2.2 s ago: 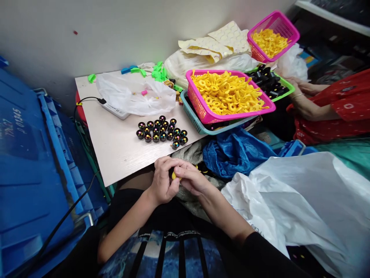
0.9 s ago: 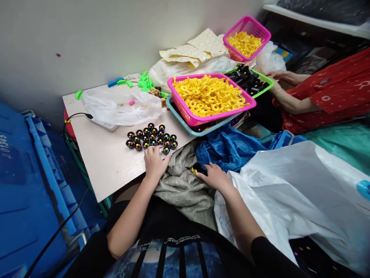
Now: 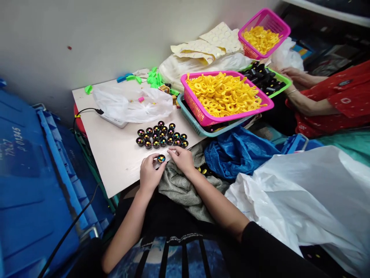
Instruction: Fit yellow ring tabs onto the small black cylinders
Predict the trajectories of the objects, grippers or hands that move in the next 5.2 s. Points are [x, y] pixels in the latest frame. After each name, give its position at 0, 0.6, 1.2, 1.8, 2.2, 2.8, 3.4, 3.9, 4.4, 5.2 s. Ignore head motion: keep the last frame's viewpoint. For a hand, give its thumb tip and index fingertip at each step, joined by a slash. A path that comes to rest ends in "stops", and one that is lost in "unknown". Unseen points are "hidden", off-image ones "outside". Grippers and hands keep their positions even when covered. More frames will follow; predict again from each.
small black cylinder: [160, 160] [165, 159] [169, 162] [167, 163] [175, 171] [177, 169] [178, 171] [183, 176] [180, 173] [179, 177]
yellow ring tab: hidden hidden hidden [200, 118] [182, 168] [180, 169] [178, 170] [184, 178] [182, 173] [184, 178]
left hand: [163, 162]/[159, 155] [169, 161]/[164, 154] [172, 164]/[168, 156] [167, 166]/[169, 155] [174, 175]/[178, 161] [177, 176]/[180, 161] [179, 174]/[181, 164] [185, 183]/[186, 164] unknown
right hand: [168, 151]/[168, 150] [213, 114]/[208, 114] [203, 111]/[205, 111] [201, 115]/[209, 120] [181, 170]/[180, 160] [187, 169]/[188, 169] [182, 171]/[187, 173] [184, 170]/[176, 170] [184, 176]/[176, 172] [189, 174]/[179, 164]

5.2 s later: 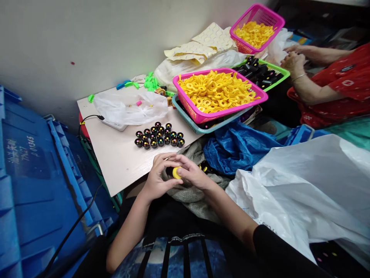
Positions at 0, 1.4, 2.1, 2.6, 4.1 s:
small black cylinder: [138, 142] [148, 161] [169, 167] [170, 166] [167, 178]
yellow ring tab: hidden [203, 114] [173, 166] [176, 165] [175, 177]
left hand: [181, 181]/[177, 164] [149, 163]/[149, 155] [170, 169]/[176, 162] [172, 169]/[176, 161] [179, 188]/[178, 171]
right hand: [180, 168]/[173, 161] [200, 111]/[203, 110] [173, 165]/[167, 155] [175, 162]/[177, 158] [175, 173]/[166, 164]

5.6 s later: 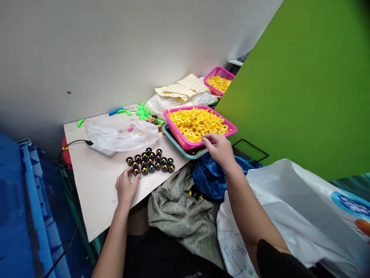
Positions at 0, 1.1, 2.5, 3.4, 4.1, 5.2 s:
small black cylinder: [136, 171] [156, 190] [155, 199] [159, 203] [161, 201] [191, 193]
yellow ring tab: hidden [182, 147] [160, 198] [165, 205] [163, 198] [192, 187]
left hand: [138, 174]/[132, 168] [158, 194]/[157, 181] [160, 202]/[162, 186] [164, 214]/[160, 189] [165, 207]/[166, 184] [175, 196]/[170, 180]
right hand: [202, 140]/[199, 140] [186, 151]/[188, 148] [167, 208]/[162, 205] [166, 208]/[159, 201] [174, 189]/[159, 199] [187, 190]/[188, 178]

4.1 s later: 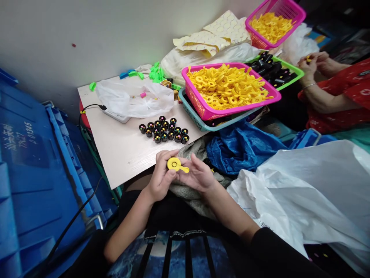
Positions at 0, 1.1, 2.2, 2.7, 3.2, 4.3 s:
small black cylinder: [172, 165] [205, 163] hidden hidden hidden hidden
yellow ring tab: [175, 164] [206, 158] hidden hidden hidden hidden
small black cylinder: [157, 138] [157, 138] [152, 154] [173, 166] [171, 166] [174, 173]
yellow ring tab: hidden hidden [234, 94] [189, 165] [175, 164] [181, 173]
left hand: [175, 172]/[178, 151] [186, 164]/[183, 148] [155, 158]/[151, 152] [174, 172]/[176, 158] [175, 171]/[178, 156] [186, 186]/[184, 167]
right hand: [187, 156]/[170, 164] [200, 160]/[202, 149] [228, 88]/[237, 94] [190, 159]/[185, 149] [178, 160]/[185, 156] [195, 167]/[171, 164]

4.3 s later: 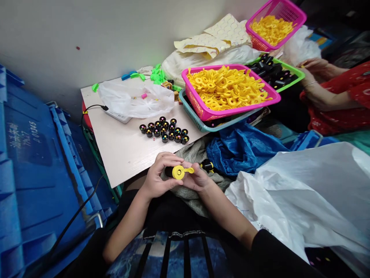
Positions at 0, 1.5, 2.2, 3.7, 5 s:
small black cylinder: [143, 128] [142, 127] [149, 144] [179, 168] [174, 168]
left hand: [184, 185]/[182, 166] [142, 133]/[140, 124] [153, 147]/[148, 140] [186, 171]/[186, 164] [184, 171]/[183, 162]
right hand: [193, 167]/[170, 164] [223, 107]/[220, 105] [210, 91]/[211, 93] [199, 151]/[178, 135] [181, 166]/[186, 164]

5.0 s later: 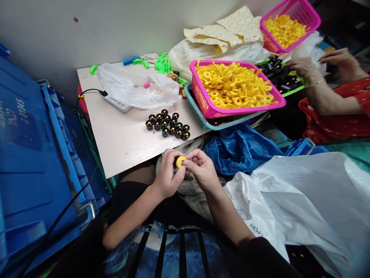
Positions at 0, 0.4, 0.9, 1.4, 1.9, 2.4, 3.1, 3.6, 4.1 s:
small black cylinder: [177, 162] [182, 166] [175, 161] [173, 160] [171, 163] [200, 154] hidden hidden hidden
yellow ring tab: [182, 162] [187, 170] [178, 164] [179, 161] [179, 165] [203, 152] hidden hidden hidden
small black cylinder: [149, 125] [149, 125] [149, 125] [149, 125] [149, 125] [149, 125] [147, 123] [152, 136] [176, 155]
yellow ring tab: hidden hidden hidden hidden hidden hidden hidden [251, 104] [181, 155]
left hand: [185, 166]/[184, 158] [189, 174]/[189, 157] [180, 171]/[180, 150] [185, 173]/[180, 156] [184, 174]/[181, 158] [171, 149]/[169, 138] [149, 126]/[144, 121] [154, 140]/[149, 132] [175, 162]/[180, 148]
right hand: [182, 161]/[187, 160] [185, 167]/[174, 160] [181, 162]/[174, 159] [189, 162]/[175, 160] [180, 164]/[175, 150] [198, 154]/[197, 145] [210, 95]/[210, 93] [251, 80]/[245, 97] [186, 155]/[178, 143]

